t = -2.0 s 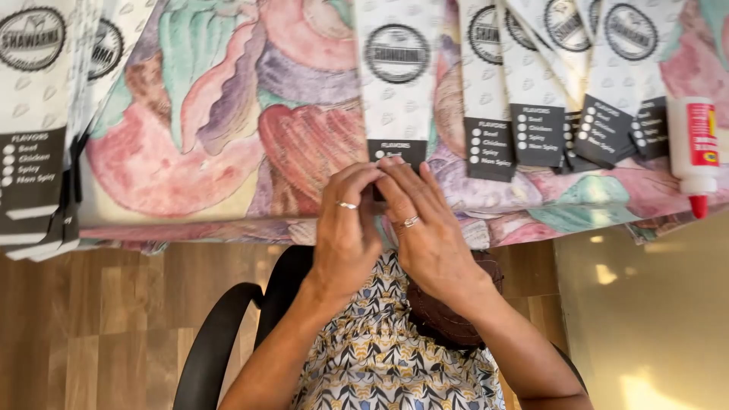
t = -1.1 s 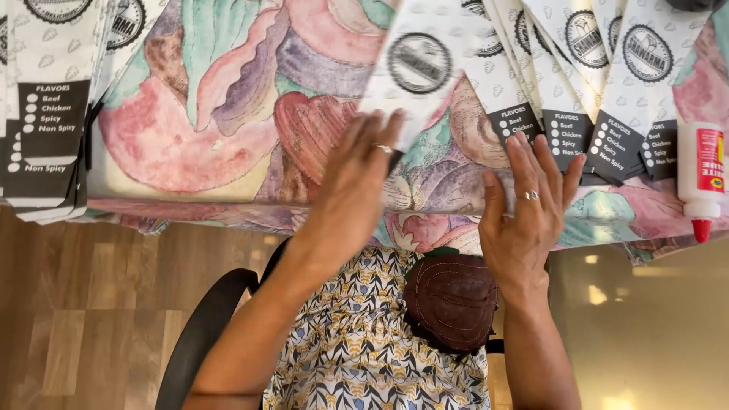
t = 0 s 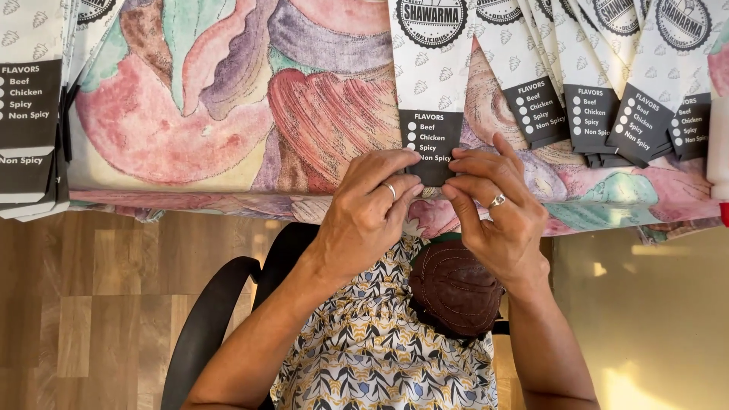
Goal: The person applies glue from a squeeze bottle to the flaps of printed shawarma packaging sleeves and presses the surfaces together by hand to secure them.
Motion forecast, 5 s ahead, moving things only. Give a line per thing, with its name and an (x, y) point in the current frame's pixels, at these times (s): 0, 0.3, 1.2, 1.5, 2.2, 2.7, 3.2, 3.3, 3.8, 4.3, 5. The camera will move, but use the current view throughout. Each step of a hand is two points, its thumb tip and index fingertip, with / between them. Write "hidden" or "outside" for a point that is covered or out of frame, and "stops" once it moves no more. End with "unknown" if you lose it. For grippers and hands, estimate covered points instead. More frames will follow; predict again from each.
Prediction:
printed shawarma sleeve: hidden (26, 24) (86, 24) (339, 39) (350, 37) (350, 37) (350, 37) (350, 37) (360, 47) (373, 58) (373, 60)
printed shawarma sleeve: hidden hidden (42, 61) (237, 58) (255, 51) stops
left hand: (418, 187)/(419, 183) (411, 177)/(418, 170) (151, 126)/(112, 66) (323, 152)/(330, 91) (444, 268)/(444, 261) (437, 269)/(434, 260) (418, 247)/(415, 244) (398, 204)/(390, 178) (367, 184)/(374, 143) (368, 183)/(367, 158) (364, 164)/(353, 149)
right hand: (442, 183)/(449, 185) (445, 176)/(456, 179) (428, 173)/(436, 167) (470, 197)/(480, 186) (466, 265)/(477, 258) (463, 270)/(473, 267) (515, 232)/(517, 223) (485, 214)/(494, 201) (437, 160)/(430, 152) (387, 187)/(392, 171) (387, 163)/(386, 150)

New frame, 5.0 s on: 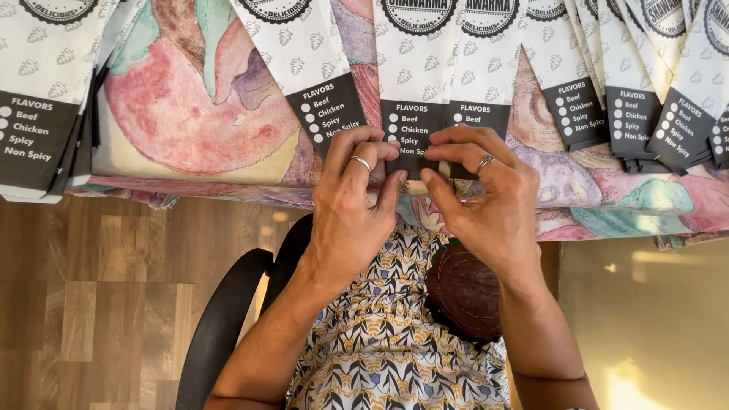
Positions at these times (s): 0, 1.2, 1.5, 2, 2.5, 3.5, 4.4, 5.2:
printed shawarma sleeve: (298, 48) (356, 58) (355, 62) (353, 59) (355, 61) (342, 53) stops
printed shawarma sleeve: hidden (38, 64) (38, 64) (38, 64) (38, 64) (249, 66) (257, 55) (261, 55)
printed shawarma sleeve: hidden hidden hidden hidden hidden (26, 72) (26, 72) (4, 67)
left hand: (399, 169)/(392, 154) (350, 182)/(355, 155) (349, 180)/(349, 160) (347, 180)/(344, 159) (343, 160)/(335, 164) (278, 141)/(288, 83) (277, 175)/(268, 167) (87, 105)/(54, 77)
right hand: (425, 170)/(426, 156) (419, 178)/(397, 163) (381, 194)/(394, 165) (365, 190)/(373, 171) (374, 168)/(378, 170) (366, 170)/(352, 162) (290, 183)/(299, 168) (304, 168)/(290, 156)

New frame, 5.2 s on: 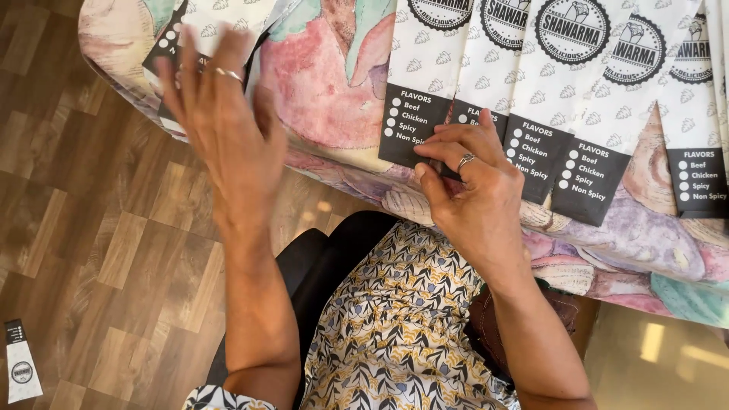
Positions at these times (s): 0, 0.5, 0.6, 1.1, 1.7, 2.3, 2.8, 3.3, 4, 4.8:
printed shawarma sleeve: (222, 17) (358, 49) (366, 51) (371, 49) (371, 45) stops
printed shawarma sleeve: hidden (293, 15) (296, 17) (246, 20) (254, 18) (254, 18) (232, 19) (254, 27) (292, 24) (294, 26)
left hand: (264, 64)/(247, 34) (361, 116)/(357, 63) (380, 120)/(367, 67) (312, 84)/(282, 39) (347, 135)/(339, 114) (337, 131)/(335, 125) (273, 85)/(260, 51) (250, 53)/(224, 46) (281, 99)/(274, 85) (270, 104)/(270, 104)
right hand: (421, 165)/(417, 151) (421, 163)/(417, 152) (419, 165)/(416, 152) (422, 165)/(420, 155) (404, 162)/(402, 152) (364, 142)/(368, 147) (365, 146)/(353, 124) (365, 145)/(357, 136) (349, 143)/(335, 130) (297, 118)/(300, 124)

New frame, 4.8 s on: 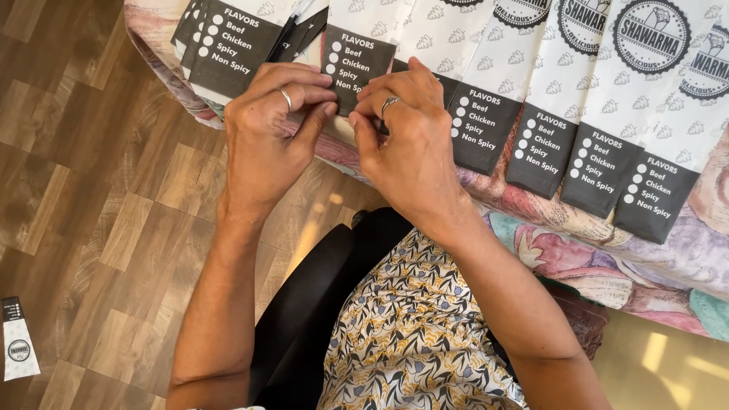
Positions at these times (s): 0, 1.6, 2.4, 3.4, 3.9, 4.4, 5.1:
white glue bottle with red cap: hidden outside outside outside outside (711, 248) (717, 253)
printed shawarma sleeve: (369, 14) (341, 4) stops
left hand: (336, 96)/(336, 97) (618, 227)/(709, 190) (603, 249)/(697, 179) (603, 212)/(683, 176) (604, 235)/(684, 183) (557, 214)/(620, 146) (553, 208)/(608, 144)
right hand: (357, 113)/(362, 119) outside (671, 277)/outside (709, 291)/outside (720, 292)/outside (661, 263)/outside (661, 263)/outside

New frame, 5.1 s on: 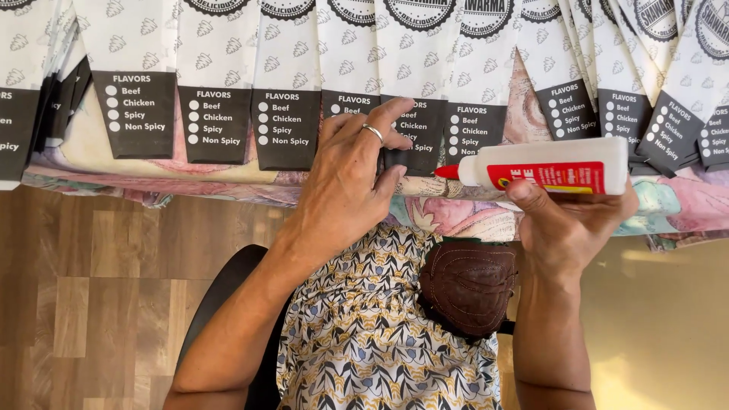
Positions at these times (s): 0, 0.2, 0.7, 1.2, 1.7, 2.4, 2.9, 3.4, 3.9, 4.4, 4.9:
white glue bottle with red cap: (541, 169) (509, 170) (542, 173) (450, 157) (476, 156) (478, 165) (372, 147) (407, 139) (417, 130) (491, 106) (376, 130)
printed shawarma sleeve: (350, 55) (350, 55) (350, 55) (348, 57) (349, 57) (350, 58) (279, 56) (282, 58) (283, 56) (349, 63) (349, 63)
left hand: (400, 171)/(407, 101) (390, 167)/(407, 104) (386, 154)/(404, 107) (334, 186)/(334, 104) (344, 171)/(332, 104) (312, 171)/(329, 108) (265, 181)/(247, 104) (268, 172)/(240, 102) (268, 178)/(253, 124) (279, 181)/(268, 171) (277, 179)/(267, 170)
right hand: (511, 190)/(601, 174) (482, 192)/(577, 172) (520, 190)/(591, 179) (419, 177)/(462, 156) (451, 181)/(526, 156) (456, 182)/(522, 159) (345, 167)/(375, 143) (390, 165)/(451, 127) (403, 152)/(463, 112) (468, 124)/(487, 95) (352, 155)/(367, 151)

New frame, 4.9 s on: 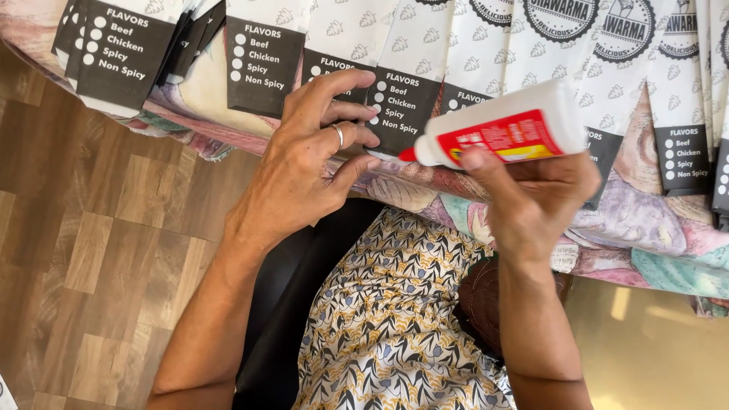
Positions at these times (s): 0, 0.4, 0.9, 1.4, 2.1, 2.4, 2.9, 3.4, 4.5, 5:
white glue bottle with red cap: (501, 129) (510, 141) (455, 131) (545, 142) (369, 93) (425, 109) (381, 105) (490, 107) (343, 66) (272, 63)
left hand: (379, 159)/(373, 148) (378, 147)/(368, 150) (338, 128)/(357, 115) (321, 104)/(331, 96) (284, 154)/(287, 72) (302, 138)/(282, 61) (288, 123)/(283, 61) (277, 93)/(270, 48) (225, 114)/(187, 39) (188, 101)/(179, 33)
right hand: (467, 149)/(485, 148) (479, 156)/(509, 163) (423, 155)/(463, 139) (518, 155)/(552, 173) (340, 117)/(356, 99) (392, 129)/(410, 122) (349, 125)/(369, 110) (454, 130)/(504, 154) (307, 91)/(334, 61) (245, 91)/(260, 67)

